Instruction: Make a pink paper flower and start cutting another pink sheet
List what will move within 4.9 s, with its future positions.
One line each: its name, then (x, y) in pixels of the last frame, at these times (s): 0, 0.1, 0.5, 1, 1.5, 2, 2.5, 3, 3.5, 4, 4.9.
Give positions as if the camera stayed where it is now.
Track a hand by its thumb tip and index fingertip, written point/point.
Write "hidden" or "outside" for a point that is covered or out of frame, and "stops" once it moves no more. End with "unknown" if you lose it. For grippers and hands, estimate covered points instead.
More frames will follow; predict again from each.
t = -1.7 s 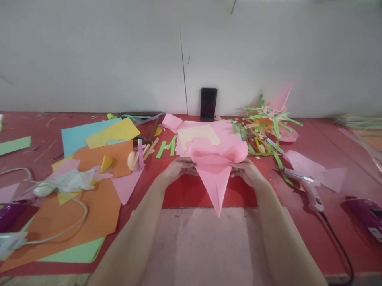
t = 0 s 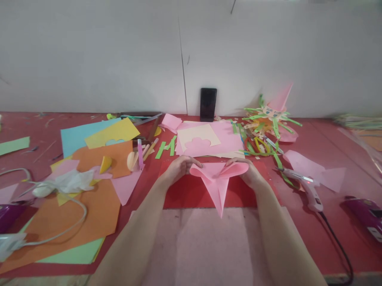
folded pink paper: (218, 179) (218, 179) (217, 180) (216, 185) (216, 186) (219, 192) (221, 194) (230, 154) (225, 149) (210, 144) (209, 147)
left hand: (193, 159)/(200, 167) (195, 161)/(200, 168) (199, 168)/(202, 165) (202, 171)/(203, 173) (203, 173)/(206, 171) (205, 176)/(210, 172) (208, 179)/(211, 177) (204, 163)/(212, 163) (210, 163)/(213, 163) (204, 157)/(206, 162) (207, 160)/(205, 168)
right hand: (233, 166)/(229, 166) (232, 166)/(229, 166) (233, 167)/(229, 166) (229, 169)/(225, 170) (228, 170)/(225, 170) (232, 159)/(222, 168) (219, 167)/(218, 174) (225, 161)/(230, 162) (224, 159)/(226, 159) (216, 160)/(214, 163) (216, 158)/(213, 162)

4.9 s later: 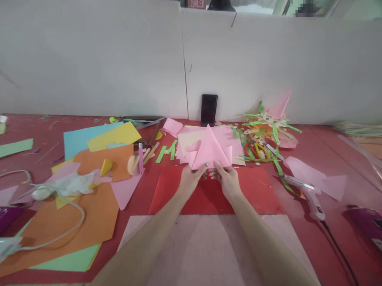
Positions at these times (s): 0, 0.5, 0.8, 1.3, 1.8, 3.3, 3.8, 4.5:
left hand: (207, 165)/(205, 173) (203, 162)/(201, 170) (205, 163)/(205, 159) (204, 162)/(204, 160) (204, 162)/(205, 162) (209, 167)/(210, 170) (209, 167)/(209, 171) (207, 165)/(209, 181)
right hand: (216, 163)/(214, 167) (223, 160)/(227, 158) (221, 162)/(223, 165) (218, 163)/(221, 167) (218, 163)/(227, 152) (214, 165)/(212, 169) (216, 163)/(215, 172) (214, 164)/(216, 172)

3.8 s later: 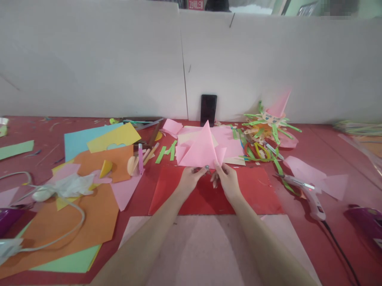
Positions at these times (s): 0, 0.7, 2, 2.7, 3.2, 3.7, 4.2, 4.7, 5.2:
folded pink paper: (204, 149) (205, 153) (209, 154) (212, 152) (213, 151) (214, 150) (214, 151) (206, 155) (208, 156)
left hand: (208, 167)/(209, 171) (207, 165)/(208, 181) (208, 167)/(205, 180) (201, 160)/(206, 166) (197, 158)/(200, 164) (205, 162)/(204, 163) (209, 165)/(210, 169) (209, 168)/(213, 181) (211, 170)/(212, 183)
right hand: (216, 163)/(215, 173) (214, 164)/(215, 172) (213, 166)/(214, 174) (220, 162)/(220, 168) (225, 160)/(226, 164) (221, 163)/(222, 160) (217, 164)/(218, 162) (213, 167)/(214, 174) (214, 166)/(220, 178)

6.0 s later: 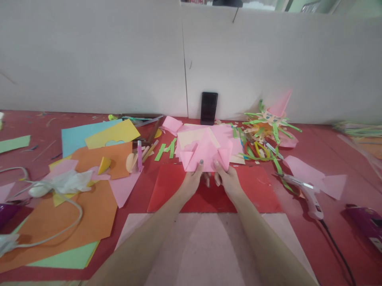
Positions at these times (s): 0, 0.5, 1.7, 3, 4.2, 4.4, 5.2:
folded pink paper: (207, 153) (211, 152) (210, 147) (213, 148) (209, 153) (209, 151) (208, 170)
left hand: (203, 160)/(209, 175) (201, 158)/(205, 166) (199, 157)/(196, 165) (203, 167)/(202, 161) (193, 157)/(196, 157) (193, 160)/(198, 158) (197, 162)/(200, 159)
right hand: (215, 163)/(219, 183) (219, 161)/(223, 178) (233, 156)/(225, 171) (231, 158)/(224, 161) (226, 162)/(225, 162) (227, 161)/(225, 163) (222, 166)/(222, 161)

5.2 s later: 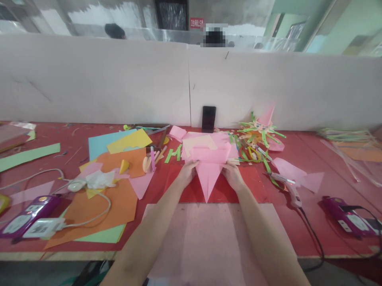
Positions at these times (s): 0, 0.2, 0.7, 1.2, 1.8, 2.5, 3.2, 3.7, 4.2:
folded pink paper: (209, 168) (210, 168) (214, 167) (214, 167) (212, 170) (212, 158) (209, 163) stops
red and yellow scissors: (253, 153) (253, 153) (253, 153) (253, 153) (253, 153) (253, 153) (244, 146) (251, 132) (251, 133)
right hand: (221, 165)/(221, 162) (219, 164)/(217, 162) (220, 168)/(219, 164) (222, 168)/(221, 165) (219, 170)/(217, 163) (232, 155)/(223, 156) (240, 150)/(243, 148) (236, 134)/(238, 139) (241, 131)/(241, 137)

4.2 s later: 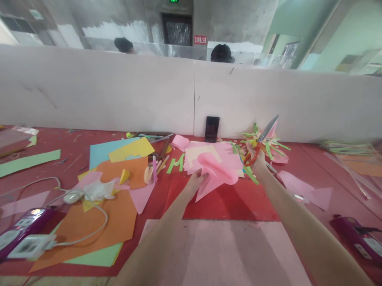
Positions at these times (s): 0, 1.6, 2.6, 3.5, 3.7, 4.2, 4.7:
folded pink paper: (215, 174) (230, 180) (230, 180) (227, 168) (227, 165) (226, 167) (225, 163)
red and yellow scissors: (258, 145) (241, 152) (266, 140) (231, 148) (228, 151) (225, 151) (230, 149)
left hand: (209, 174)/(210, 170) (229, 161)/(230, 162) (214, 150)/(221, 144) (216, 163)/(215, 161) (215, 159)/(215, 157) (217, 157)/(216, 154) (217, 164)/(213, 166)
right hand: (247, 143)/(247, 149) (241, 140)/(238, 150) (253, 134)/(254, 142) (226, 158)/(230, 160) (225, 161)/(230, 162) (227, 158)/(228, 158) (231, 157)/(233, 157)

